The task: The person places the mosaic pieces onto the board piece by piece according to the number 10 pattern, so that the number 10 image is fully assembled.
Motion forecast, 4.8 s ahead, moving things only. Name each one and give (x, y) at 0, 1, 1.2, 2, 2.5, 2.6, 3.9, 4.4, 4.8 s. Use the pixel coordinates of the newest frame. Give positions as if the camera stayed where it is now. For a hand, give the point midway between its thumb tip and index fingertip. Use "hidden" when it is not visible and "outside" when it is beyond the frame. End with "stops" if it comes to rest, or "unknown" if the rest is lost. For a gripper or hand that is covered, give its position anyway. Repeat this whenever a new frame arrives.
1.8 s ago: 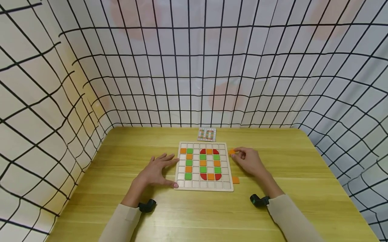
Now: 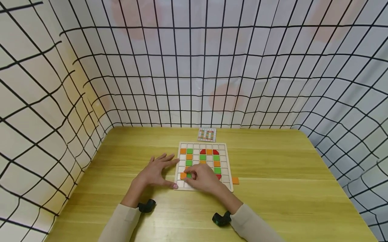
orange square mosaic tile: (235, 181) (235, 181) (235, 181) (235, 181) (235, 181) (235, 181) (236, 180) (237, 175) (229, 170)
right hand: (187, 176) (186, 174) (192, 173) (229, 170) (243, 176) (244, 178) (238, 180) (239, 176) (231, 173)

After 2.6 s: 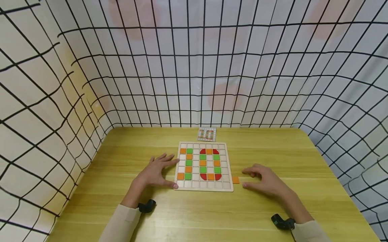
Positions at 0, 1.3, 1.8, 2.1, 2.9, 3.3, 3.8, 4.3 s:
orange square mosaic tile: (236, 180) (236, 180) (237, 174) (228, 170) (209, 171) (199, 174) (196, 176) (196, 176)
right hand: (244, 177) (238, 180) (239, 175) (231, 172) (211, 173) (202, 176) stops

